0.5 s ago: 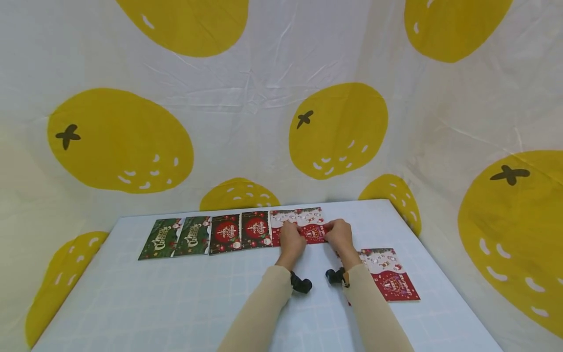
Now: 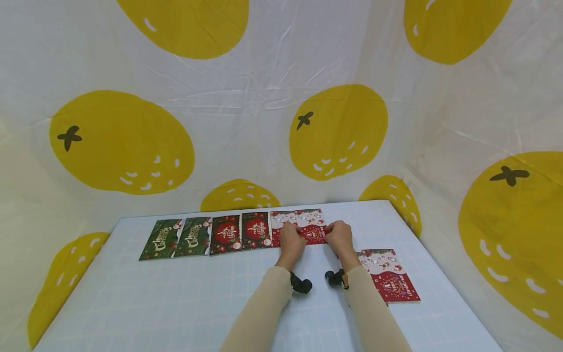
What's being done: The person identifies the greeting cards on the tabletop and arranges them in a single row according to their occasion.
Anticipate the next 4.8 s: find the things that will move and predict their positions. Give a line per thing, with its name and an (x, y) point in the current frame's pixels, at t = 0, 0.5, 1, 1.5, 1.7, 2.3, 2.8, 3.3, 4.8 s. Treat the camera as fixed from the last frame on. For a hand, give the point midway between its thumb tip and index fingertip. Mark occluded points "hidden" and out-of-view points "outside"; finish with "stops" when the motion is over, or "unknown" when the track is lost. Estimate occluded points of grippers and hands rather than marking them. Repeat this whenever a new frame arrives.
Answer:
left hand: (302, 236) (301, 237) (301, 237) (302, 238) (303, 238) (323, 241) (338, 257) (341, 260) (339, 262)
right hand: (326, 235) (327, 236) (326, 236) (326, 237) (327, 236) (339, 235) (354, 246) (357, 254) (356, 254)

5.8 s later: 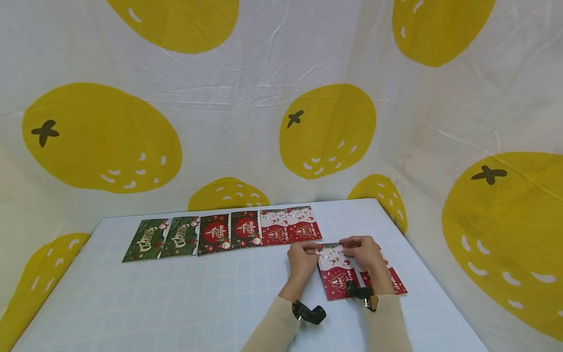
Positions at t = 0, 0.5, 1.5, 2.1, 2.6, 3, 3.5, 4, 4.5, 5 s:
red and white Christmas card: (336, 271) (335, 269) (340, 257) (344, 250) (342, 249) (333, 237) (326, 232) stops
left hand: (316, 255) (315, 253) (324, 254) (331, 261) (328, 261) (320, 252) (315, 246) stops
right hand: (344, 248) (343, 245) (353, 236) (362, 232) (361, 231) (351, 233) (343, 239) stops

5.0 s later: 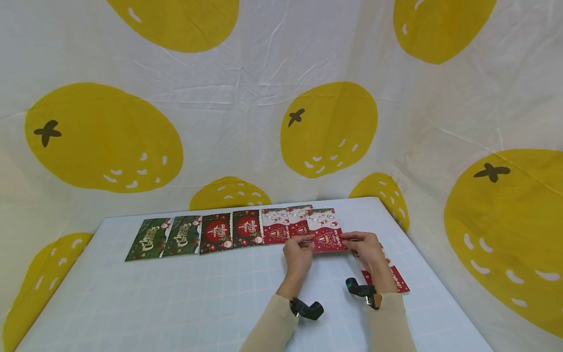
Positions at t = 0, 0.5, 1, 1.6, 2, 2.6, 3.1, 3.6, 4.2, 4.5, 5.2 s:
red and white Christmas card: (325, 230) (326, 228) (328, 219) stops
left hand: (313, 243) (315, 241) (318, 232) (320, 229) (321, 233) (321, 234) (322, 234) (322, 234) (321, 233) (320, 234) (323, 238)
right hand: (343, 240) (345, 238) (347, 228) (347, 227) (347, 227) stops

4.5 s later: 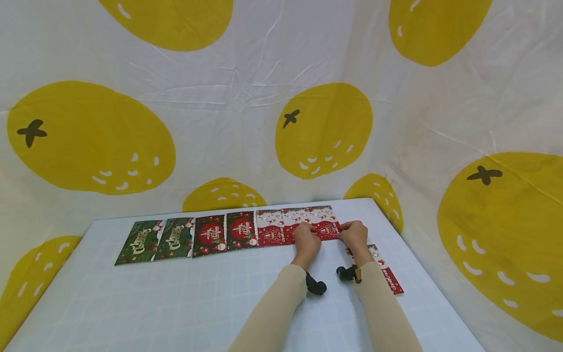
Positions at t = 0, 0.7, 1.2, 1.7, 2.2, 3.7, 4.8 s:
red and white Christmas card: (383, 269) (383, 269) (383, 269) (383, 269) (383, 269) (370, 265) (370, 266)
left hand: (315, 235) (318, 239) (319, 242) (323, 243) (333, 247) (354, 259) (354, 260)
right hand: (341, 232) (341, 232) (341, 232) (342, 233) (354, 231) (377, 251) (375, 249)

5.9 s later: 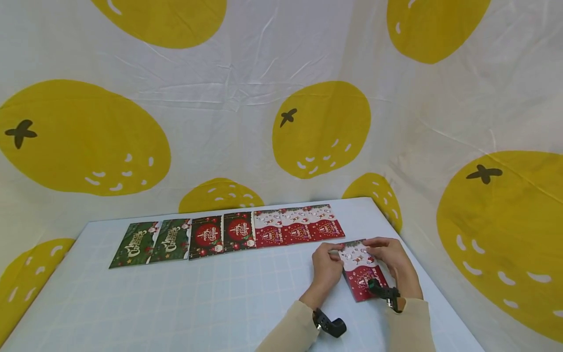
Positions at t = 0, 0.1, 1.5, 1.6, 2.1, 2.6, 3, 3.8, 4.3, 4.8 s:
red and white Christmas card: (362, 270) (361, 269) (365, 253) (366, 252) (363, 250) (355, 241) (348, 235) (340, 232) stops
left hand: (342, 258) (341, 257) (350, 263) (350, 264) (346, 263) (341, 258) (336, 252) (330, 247) stops
right hand: (367, 248) (366, 248) (378, 237) (380, 236) (378, 233) (368, 236) (363, 240) stops

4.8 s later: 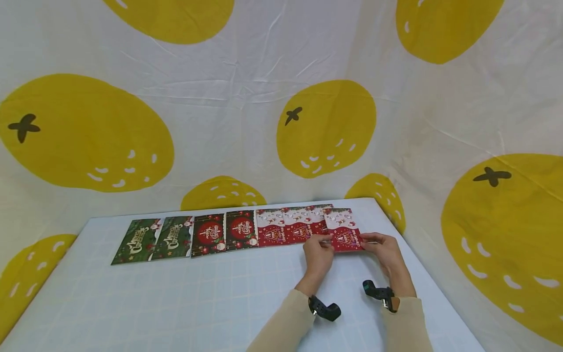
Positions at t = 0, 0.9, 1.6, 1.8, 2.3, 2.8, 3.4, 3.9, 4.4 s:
red and white Christmas card: (342, 230) (351, 218) stops
left hand: (332, 246) (346, 235) (352, 233) (353, 234) (355, 236) (354, 238) (352, 237) stops
right hand: (362, 241) (372, 227) (374, 226) (373, 226) (369, 230) stops

